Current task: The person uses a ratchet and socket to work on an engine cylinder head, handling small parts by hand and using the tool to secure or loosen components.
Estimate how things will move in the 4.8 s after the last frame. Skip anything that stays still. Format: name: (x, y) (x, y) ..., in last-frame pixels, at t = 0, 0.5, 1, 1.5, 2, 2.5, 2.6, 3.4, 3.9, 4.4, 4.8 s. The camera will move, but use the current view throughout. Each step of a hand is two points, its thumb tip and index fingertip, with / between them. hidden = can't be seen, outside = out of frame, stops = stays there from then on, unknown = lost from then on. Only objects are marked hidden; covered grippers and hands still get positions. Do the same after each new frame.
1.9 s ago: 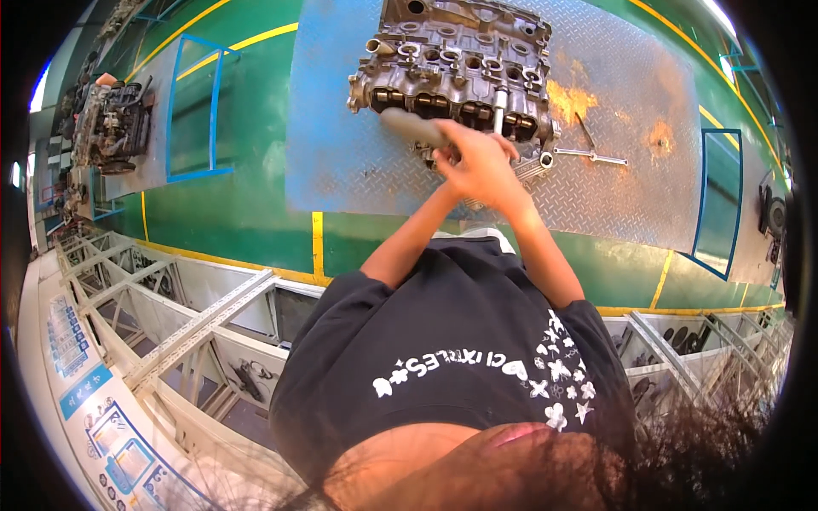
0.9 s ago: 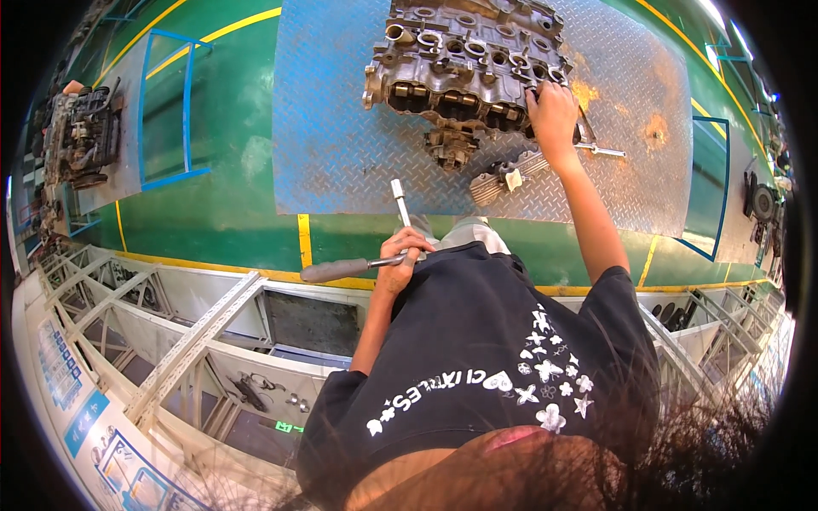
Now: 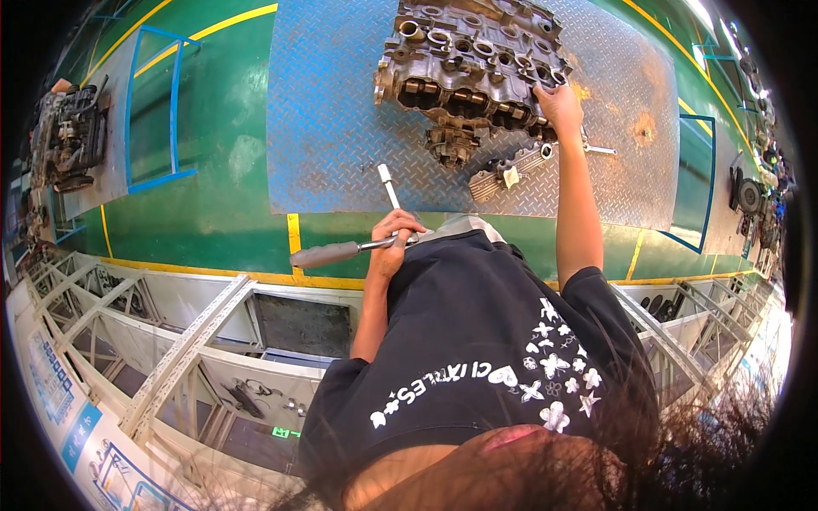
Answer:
ratchet wrench with grey grip, extension and socket: (358, 247) (433, 223) (566, 114) (577, 122) (569, 154) (549, 125) (537, 121) (552, 103) (525, 105) (582, 147) (584, 147)
left hand: (411, 230)/(421, 230) (480, 206)/(484, 207) (602, 131)/(596, 161) (617, 138)/(600, 133) (574, 159)/(568, 165) (539, 139)/(536, 148) (539, 137)/(537, 147) (559, 135)/(547, 126) (560, 139)/(552, 148) (565, 157)/(556, 144) (557, 155)/(556, 139)
right hand: (535, 88)/(547, 98) (544, 125)/(527, 113) (581, 171)/(610, 136) (597, 170)/(630, 140) (603, 196)/(616, 157) (575, 112)/(581, 98) (567, 98)/(573, 86) (566, 66)/(558, 67) (548, 102)/(545, 93) (627, 138)/(623, 133) (604, 130)/(607, 127)

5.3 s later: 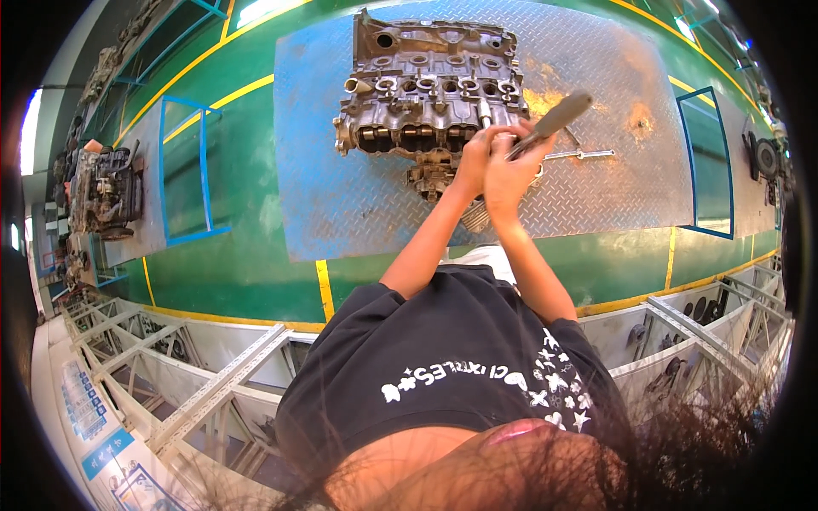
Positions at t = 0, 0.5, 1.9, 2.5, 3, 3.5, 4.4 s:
ratchet wrench with grey grip, extension and socket: (529, 139) (450, 139) (532, 157) (532, 143) (522, 136) (492, 125) (519, 140)
left hand: (508, 148)/(504, 129) (486, 150)/(486, 140) (498, 152)/(490, 150) (496, 142)/(492, 145) (495, 144)/(493, 146) (502, 149)/(504, 145) (505, 174)/(502, 147)
right hand: (509, 134)/(543, 123) (461, 156)/(464, 143) (520, 150)/(522, 151) (523, 142)/(522, 145) (518, 137)/(513, 143) (489, 140)/(496, 134) (529, 108)/(551, 92)

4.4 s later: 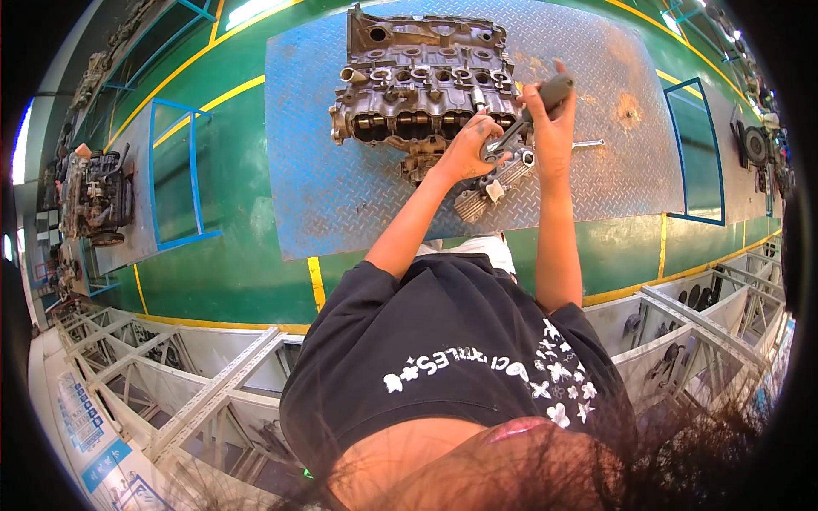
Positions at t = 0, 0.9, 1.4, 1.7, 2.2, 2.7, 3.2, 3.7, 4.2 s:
ratchet wrench with grey grip, extension and socket: (520, 124) (449, 115) (533, 144) (466, 105) (527, 132) (531, 159) (453, 150) (537, 157) (449, 128)
left hand: (506, 160)/(502, 132) (500, 165)/(506, 128) (502, 144)/(495, 124) (498, 135)/(503, 122) (498, 135)/(505, 126) (500, 132)/(513, 123) (507, 143)/(514, 137) (496, 139)/(511, 135) (499, 141)/(510, 131)
right hand: (531, 90)/(551, 76) (426, 109)/(438, 84) (567, 126)/(565, 132) (450, 98)/(465, 78) (569, 105)/(568, 105) (572, 156)/(568, 157) (393, 152)/(388, 133) (586, 140)/(580, 139) (422, 123)/(422, 100)

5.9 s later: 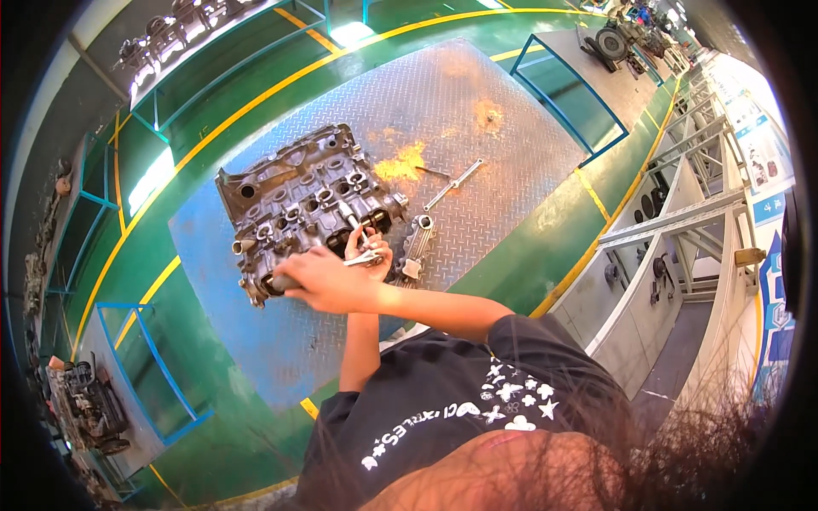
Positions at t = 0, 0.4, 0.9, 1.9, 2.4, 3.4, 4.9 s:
ratchet wrench with grey grip, extension and socket: (332, 268) (404, 228) (384, 226) (346, 240) (402, 216) (396, 221) (360, 224)
right hand: (289, 287)/(283, 269) (436, 187)/(426, 188) (378, 212)/(374, 198) (333, 251)/(331, 236) (406, 204)/(396, 206) (421, 162)/(415, 167) (309, 207)/(312, 196)

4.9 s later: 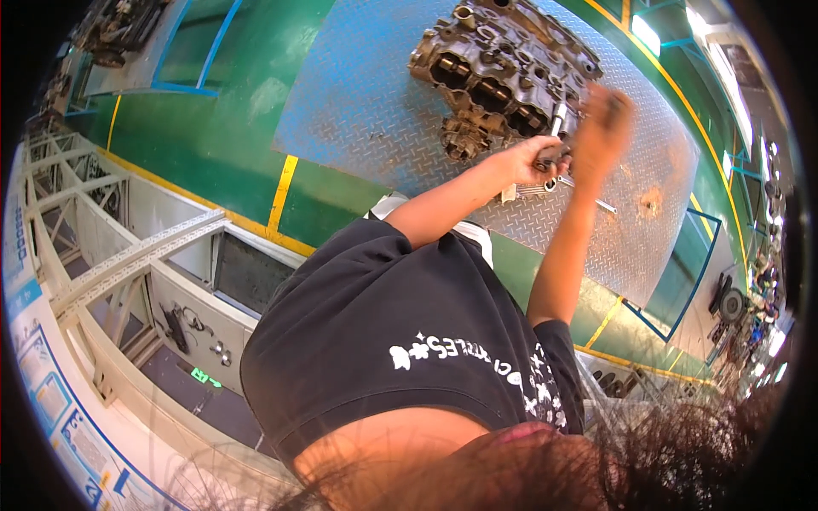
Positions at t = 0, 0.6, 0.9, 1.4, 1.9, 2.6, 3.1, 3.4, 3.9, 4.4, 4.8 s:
ratchet wrench with grey grip, extension and socket: (575, 143) (595, 192) (584, 224) (585, 203) (583, 129) (538, 110) (575, 185) (531, 119) (577, 157) (583, 176) (565, 133)
left hand: (558, 140)/(565, 153) (571, 162)/(568, 170) (552, 195)/(548, 201) (558, 159)/(561, 179) (551, 129)/(566, 149) (563, 144)/(566, 156) (544, 134)/(548, 143) (538, 129)/(547, 138) (537, 124)/(543, 137) stops
right hand: (596, 93)/(601, 91) (647, 207)/(640, 204) (652, 240)/(643, 234) (670, 222)/(642, 231) (631, 72)/(615, 77) (508, 66)/(515, 65) (625, 211)/(614, 199) (519, 86)/(534, 75) (634, 152)/(638, 156) (639, 191)/(635, 190) (601, 117)/(610, 120)

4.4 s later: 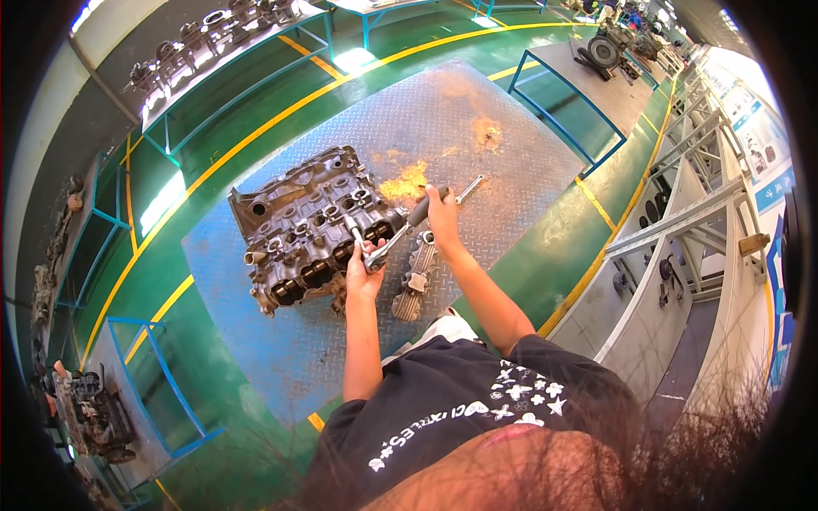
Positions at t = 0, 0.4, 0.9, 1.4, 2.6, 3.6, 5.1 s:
ratchet wrench with grey grip, extension and socket: (403, 229) (359, 235) (390, 233) (406, 254) (410, 241) (392, 230) (360, 240)
right hand: (424, 183)/(424, 185) (340, 215)/(349, 201) (399, 197)/(406, 196) (435, 228)/(427, 237) (431, 214)/(423, 221) (394, 198)/(398, 194) (355, 231)/(366, 212)

